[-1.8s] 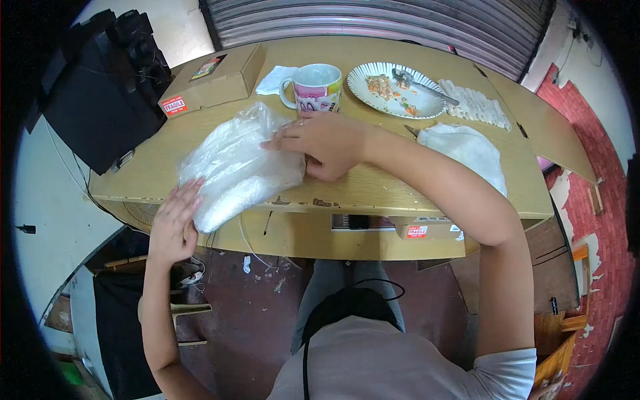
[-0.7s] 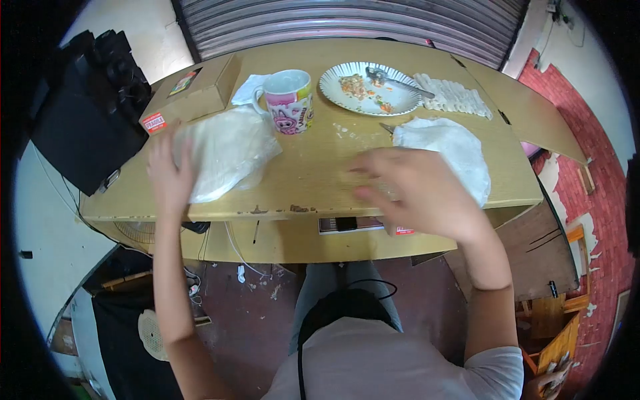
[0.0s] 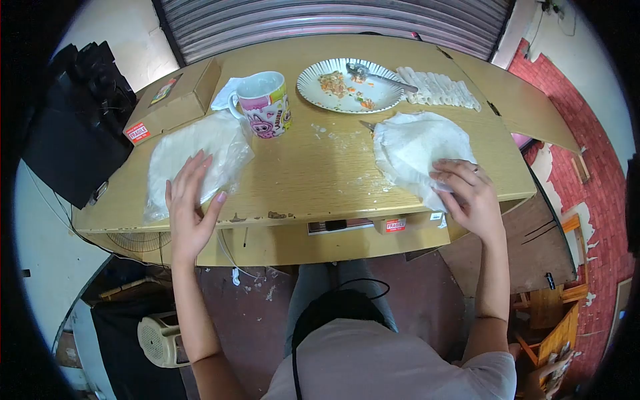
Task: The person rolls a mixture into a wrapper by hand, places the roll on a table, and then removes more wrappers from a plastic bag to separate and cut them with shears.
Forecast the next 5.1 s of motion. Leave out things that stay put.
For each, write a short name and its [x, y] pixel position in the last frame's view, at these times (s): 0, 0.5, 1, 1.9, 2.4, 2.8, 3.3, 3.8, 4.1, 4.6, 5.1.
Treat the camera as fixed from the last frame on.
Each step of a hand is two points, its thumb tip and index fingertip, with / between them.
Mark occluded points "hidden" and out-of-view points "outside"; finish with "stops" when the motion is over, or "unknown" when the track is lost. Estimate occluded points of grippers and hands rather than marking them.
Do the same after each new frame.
thin translucent wrapper sheet: [423, 157] [450, 98] [357, 158] [328, 182] [327, 181] [325, 180] [329, 180] [347, 176] [348, 175] stops
pile of white wrapper pieces: hidden [428, 168] [428, 168] [428, 168] [430, 171] [448, 154] [476, 153] [482, 154] stops
green-handled scissors: hidden hidden hidden hidden hidden [423, 162] [423, 162] [423, 162] [423, 162] [425, 156] [448, 177]
left hand: [219, 195]/[211, 162] [291, 183]/[284, 139] [315, 160]/[317, 113] [291, 168]/[302, 140] [286, 175]/[295, 146] [284, 176]/[296, 144] [291, 179]/[307, 147] [307, 158]/[321, 125] [298, 158]/[301, 130] [346, 230]/[364, 197] [352, 224]/[372, 200]
right hand: [440, 189]/[440, 176] [478, 81]/[473, 81] [361, 68]/[360, 72] [418, 143]/[426, 118] [444, 159]/[451, 147] [475, 125]/[473, 104] [479, 123]/[486, 107] [380, 143]/[378, 124] [384, 140]/[382, 122] [449, 193]/[456, 178] [462, 215]/[474, 203]

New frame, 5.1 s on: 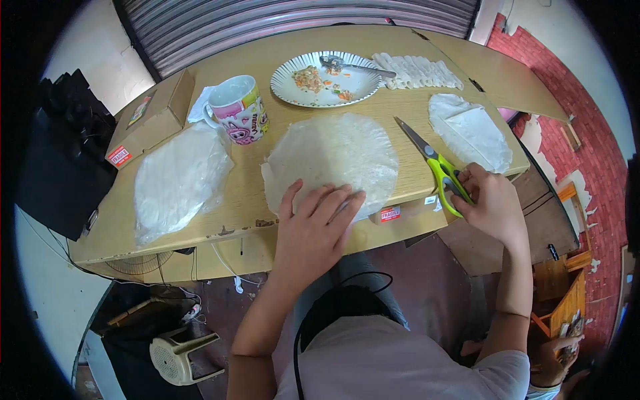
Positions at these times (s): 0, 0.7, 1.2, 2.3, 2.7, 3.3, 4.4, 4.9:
green-handled scissors: [437, 163] [436, 260] [425, 258] [410, 242] [409, 242] [406, 241] [398, 228] [395, 226]
left hand: [343, 222]/[360, 195] [356, 210]/[367, 194] stops
right hand: [455, 198]/[467, 185] [472, 301]/[433, 304] [460, 299]/[427, 307] [436, 279]/[417, 294] [433, 278]/[419, 294] [420, 275]/[416, 296] [411, 252]/[417, 281] [406, 252]/[413, 281]

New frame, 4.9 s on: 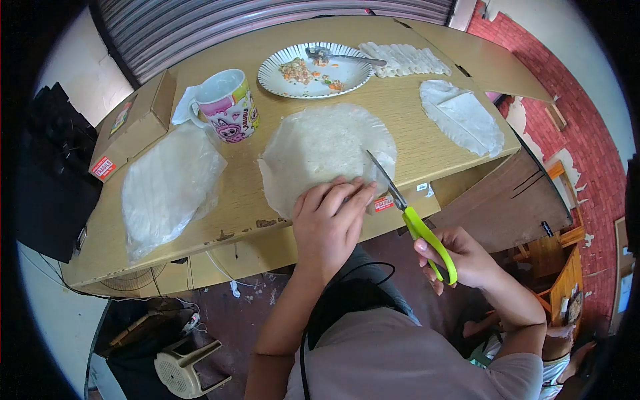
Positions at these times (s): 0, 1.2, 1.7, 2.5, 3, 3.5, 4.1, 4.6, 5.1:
green-handled scissors: [409, 213] [398, 191] [394, 181] [391, 180] [386, 173] [381, 164] [375, 157] [373, 152] [368, 143]
right hand: [417, 239]/[425, 267] [402, 213]/[418, 244] [396, 203]/[414, 234] [393, 204]/[413, 234] [387, 194]/[405, 224] [381, 184]/[404, 216] [374, 176]/[400, 210] [369, 169]/[395, 200] [364, 154]/[390, 187]

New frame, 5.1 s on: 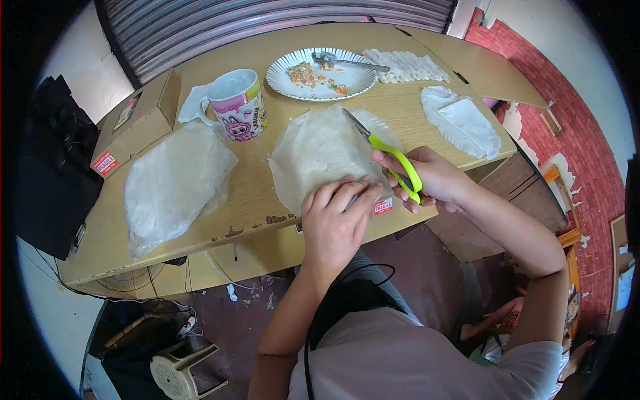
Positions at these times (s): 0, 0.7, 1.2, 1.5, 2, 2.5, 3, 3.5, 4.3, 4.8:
thin translucent wrapper sheet: [330, 161] [328, 160] [327, 160] [328, 160] [343, 151] [338, 156] stops
green-handled scissors: [376, 143] [371, 134] [390, 128] [445, 140] [440, 219] [410, 258] [400, 239] [397, 236] [385, 229] [372, 217]
left hand: [369, 203]/[378, 186] [369, 206]/[377, 186] [367, 202]/[376, 185] [370, 196]/[378, 177] [374, 219]/[384, 187] [313, 213]/[319, 202] [313, 213]/[320, 202] [321, 212]/[325, 201] [320, 214]/[329, 200] [320, 215]/[330, 200]
right hand: [373, 153]/[396, 186] [369, 141]/[393, 174] [391, 128]/[408, 164] [459, 142]/[458, 180] [463, 241]/[438, 261] [434, 280]/[428, 295] [420, 260]/[424, 280] [417, 258]/[427, 275] [400, 252]/[416, 272] [384, 240]/[404, 263]

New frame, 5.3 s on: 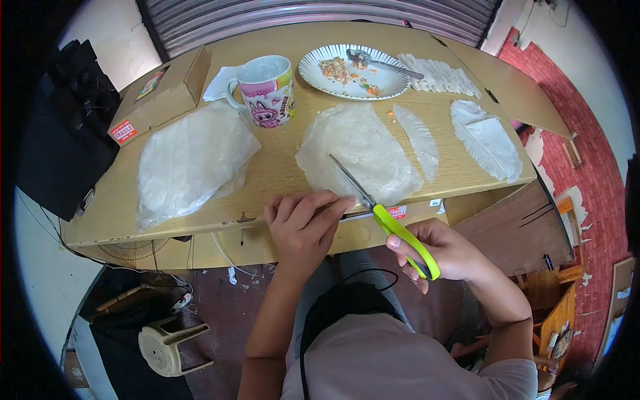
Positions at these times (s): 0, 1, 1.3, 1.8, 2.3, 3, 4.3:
green-handled scissors: [380, 212] [366, 193] [364, 190] [356, 180] [349, 171] [340, 157] [362, 105]
left hand: [336, 212]/[349, 198] [339, 213]/[350, 204] [339, 213]/[350, 203] [338, 215]/[348, 204] [339, 215]/[351, 205] [340, 216]/[349, 205] [116, 172]/[115, 158]
right hand: [387, 239]/[403, 266] [370, 219]/[393, 246] [368, 219]/[390, 245] [362, 201]/[387, 230] [350, 190]/[378, 222] [338, 175]/[373, 205] [361, 124]/[354, 156]

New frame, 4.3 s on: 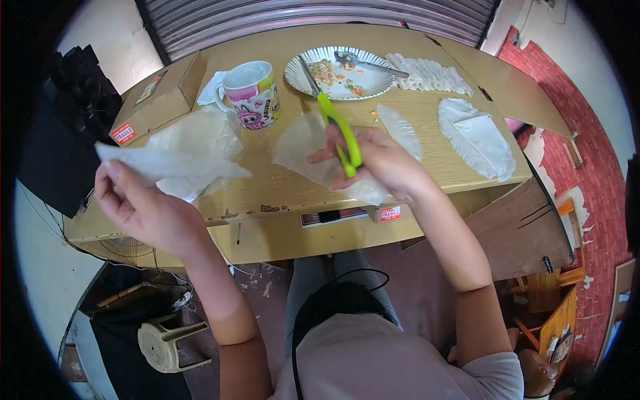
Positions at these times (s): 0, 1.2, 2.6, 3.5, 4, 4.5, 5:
thin translucent wrapper sheet: [329, 156] [345, 160] [339, 159] [334, 157] [334, 150] [346, 167] [342, 167]
green-handled scissors: [326, 105] [441, 119] [436, 127] stops
curved wrapper strip: [402, 132] [402, 132] [404, 146] [445, 92] [466, 102] stops
curved wrapper strip: [170, 165] [413, 137] [400, 134] [447, 90] [464, 102] stops
left hand: [111, 171]/[111, 159] [402, 95]/[394, 100] [288, 146]/[275, 139] [273, 133]/[275, 122] [293, 121]/[306, 106] [333, 191]/[360, 169] [304, 187]/[318, 162]
right hand: [331, 123]/[330, 155] [438, 129]/[455, 125] [397, 117]/[405, 113] [449, 88]/[457, 90] [397, 116]/[395, 90] [390, 163]/[388, 159] [391, 168]/[385, 160]

